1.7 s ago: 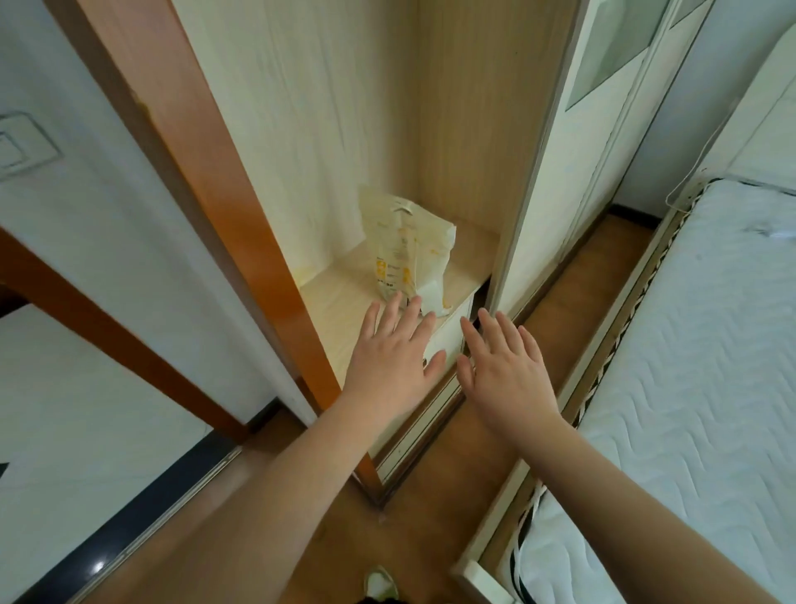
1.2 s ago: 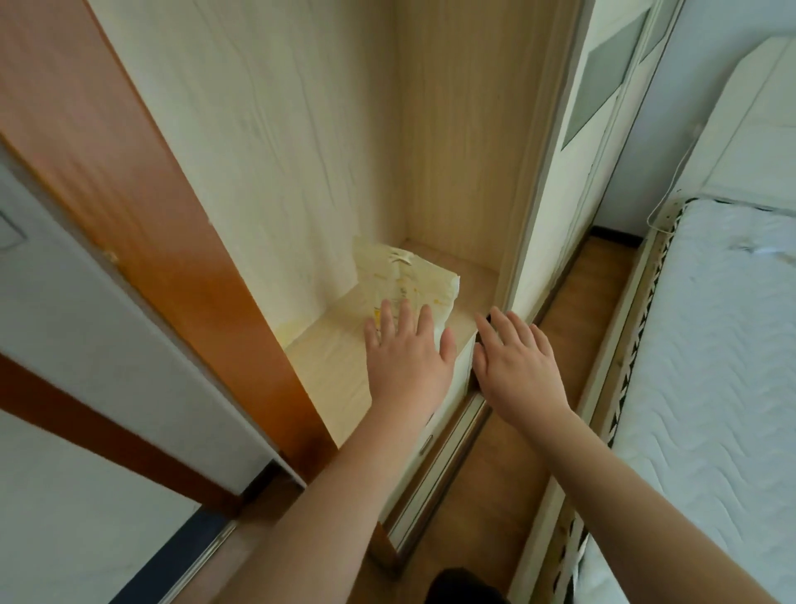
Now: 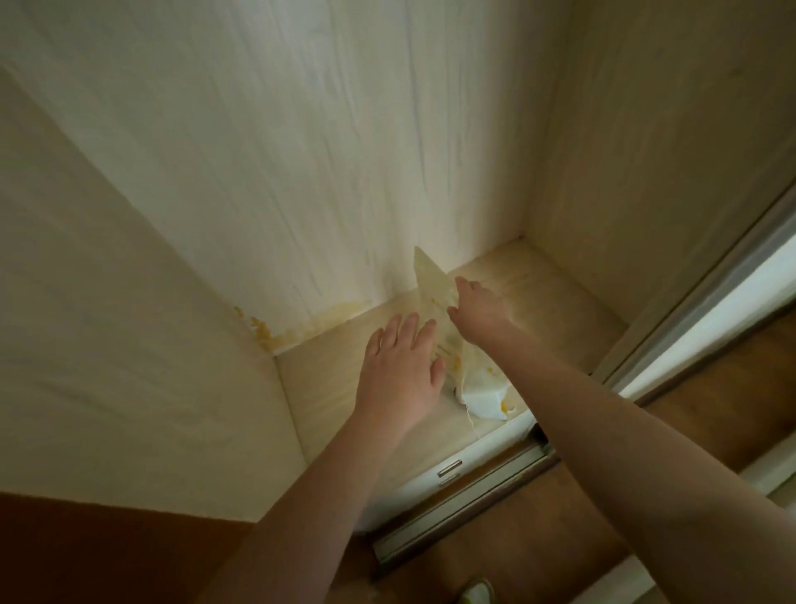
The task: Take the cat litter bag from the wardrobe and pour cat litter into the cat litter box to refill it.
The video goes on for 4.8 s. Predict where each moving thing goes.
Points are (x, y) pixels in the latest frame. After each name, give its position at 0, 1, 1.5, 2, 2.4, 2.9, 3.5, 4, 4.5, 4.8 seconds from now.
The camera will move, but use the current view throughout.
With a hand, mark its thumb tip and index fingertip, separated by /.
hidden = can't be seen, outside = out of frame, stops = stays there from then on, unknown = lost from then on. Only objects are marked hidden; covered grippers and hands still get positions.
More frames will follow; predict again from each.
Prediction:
cream and yellow cat litter bag: (463, 346) (475, 399) outside outside outside hidden hidden hidden hidden hidden
left hand: (439, 353)/(431, 316) (428, 431)/(437, 384) (383, 596)/(419, 507) outside unknown
right hand: (450, 308)/(460, 284) (474, 339)/(477, 357) (453, 504)/(443, 557) outside unknown

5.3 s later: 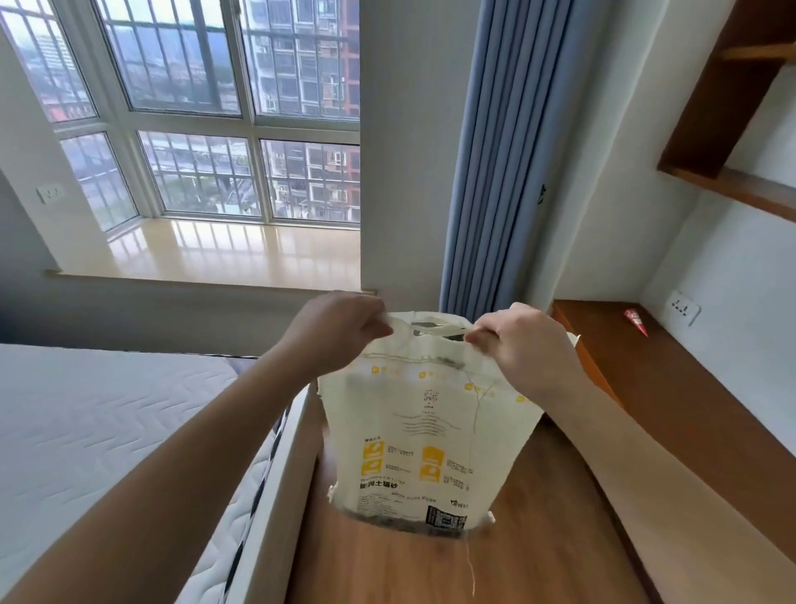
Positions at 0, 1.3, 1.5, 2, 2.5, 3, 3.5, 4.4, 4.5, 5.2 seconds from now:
cream and yellow cat litter bag: (423, 423) (451, 262) (436, 262) (415, 251) (415, 250) (385, 267) (381, 310) (372, 346) stops
left hand: (390, 324)/(375, 330) (435, 227)/(428, 232) (421, 233)/(412, 238) (396, 276)/(374, 257) (388, 276)/(390, 276) (364, 290)/(366, 294) (357, 328)/(358, 330) (359, 381)/(351, 366) (358, 379)/(345, 366) (338, 366)/(333, 370)
right hand: (466, 328)/(469, 332) (452, 225)/(452, 228) (435, 227)/(432, 232) (417, 220)/(417, 225) (419, 213)/(420, 219) (397, 235)/(396, 237) (364, 303)/(350, 302) (360, 339)/(363, 341) (359, 336)/(362, 337) (367, 334)/(368, 334)

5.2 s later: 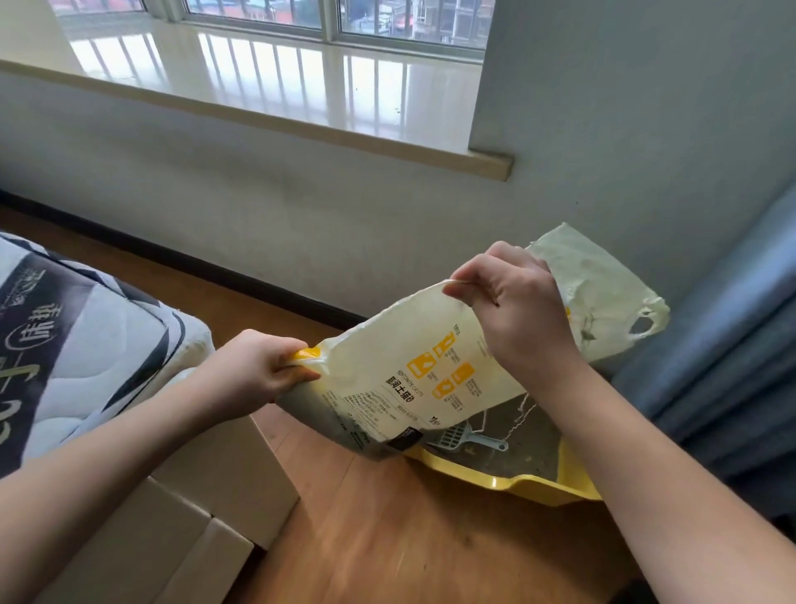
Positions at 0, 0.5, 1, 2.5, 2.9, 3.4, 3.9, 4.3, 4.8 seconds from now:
cream and yellow cat litter bag: (454, 349) (422, 379) (430, 384) (446, 380) (434, 372) (415, 367) (412, 373) (422, 378) (469, 400)
left hand: (317, 370)/(293, 379) (311, 367)/(299, 383) (323, 362)/(315, 364) (361, 318)/(351, 309) (358, 311)/(348, 303) (353, 301)/(345, 294) (357, 301)/(346, 291) (367, 313)/(356, 304) (415, 331)/(403, 323)
right hand: (445, 279)/(452, 284) (461, 301)/(464, 304) (478, 321)/(481, 324) (508, 333)/(498, 340) (503, 325)/(493, 331) (485, 323)/(478, 324) (484, 325)/(478, 327) (498, 333)/(490, 337) (548, 347)/(538, 352)

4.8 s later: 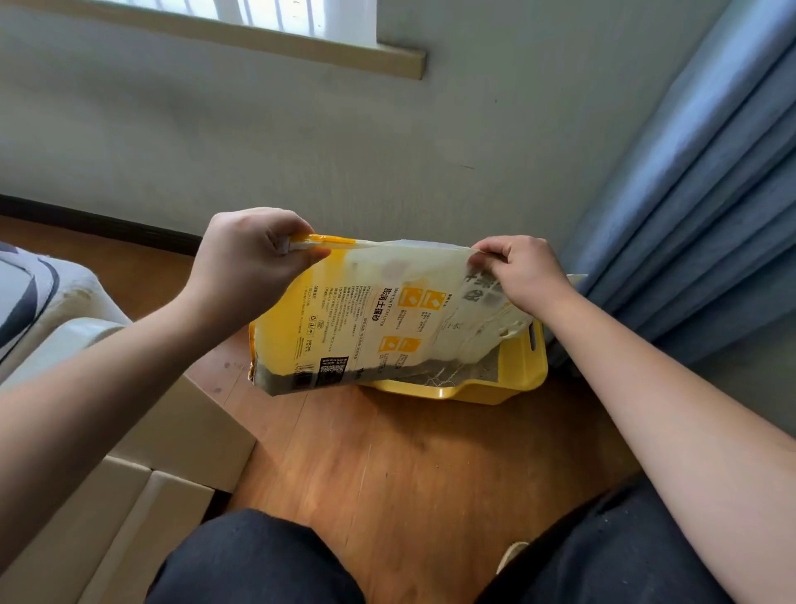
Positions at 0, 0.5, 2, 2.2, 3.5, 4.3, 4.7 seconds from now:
cream and yellow cat litter bag: (398, 311) (412, 313) (336, 323) (333, 320) (381, 321) (417, 325) (434, 308)
left hand: (329, 243)/(316, 238) (335, 262)/(323, 257) (260, 265)/(248, 260) (256, 260)/(244, 255) (274, 316)/(266, 313) (398, 320)/(383, 291) (430, 272)/(420, 287)
right hand: (473, 252)/(464, 258) (478, 248)/(468, 252) (408, 246)/(401, 247) (408, 248)/(402, 249) (418, 251)/(408, 254) (417, 267)/(407, 273) (435, 247)/(425, 253)

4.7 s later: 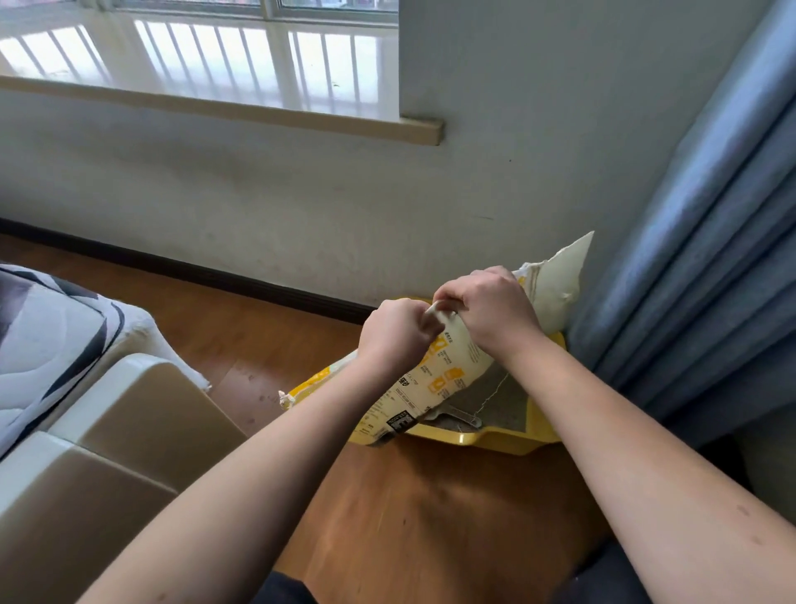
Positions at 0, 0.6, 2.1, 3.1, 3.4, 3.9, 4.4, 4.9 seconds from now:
cream and yellow cat litter bag: (442, 355) (440, 342) (407, 290) (391, 304) (392, 310) (412, 337) (381, 350) (390, 272)
left hand: (439, 321)/(429, 335) (426, 312)/(417, 330) (351, 299)/(349, 305) (309, 238)/(247, 175) (362, 252)/(346, 215) (410, 261)/(378, 258) (384, 272)/(356, 270) (378, 219)/(349, 209)
right hand: (441, 298)/(434, 302) (608, 252)/(606, 255) (471, 265)/(474, 259) (459, 241)/(460, 241) (460, 246)/(462, 243) (479, 279)/(490, 261) (445, 292)/(441, 236) (459, 235)/(473, 227)

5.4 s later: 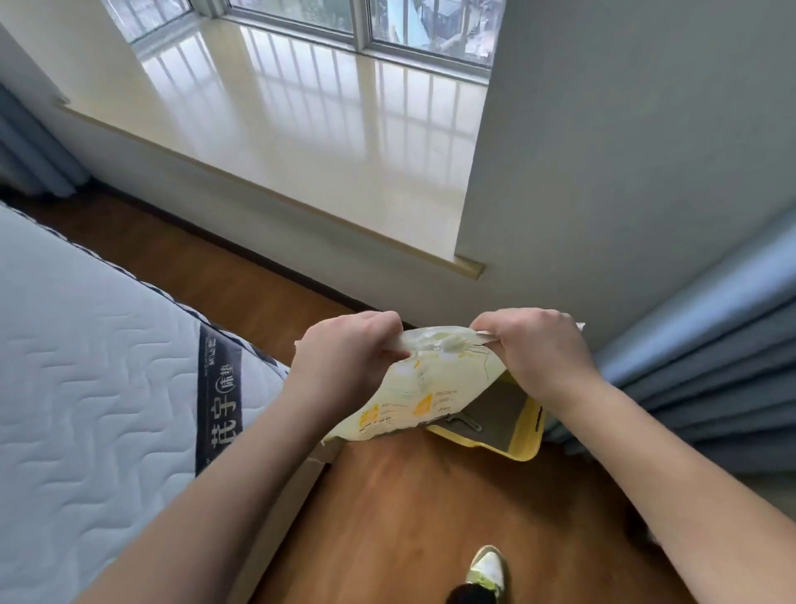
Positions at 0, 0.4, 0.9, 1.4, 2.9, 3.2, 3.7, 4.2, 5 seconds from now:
cream and yellow cat litter bag: (417, 386) (247, 541) hidden hidden hidden hidden hidden hidden hidden
left hand: (403, 348)/(381, 348) (184, 452)/(106, 485) unknown
right hand: (480, 337)/(477, 340) (381, 423)/(371, 433) unknown

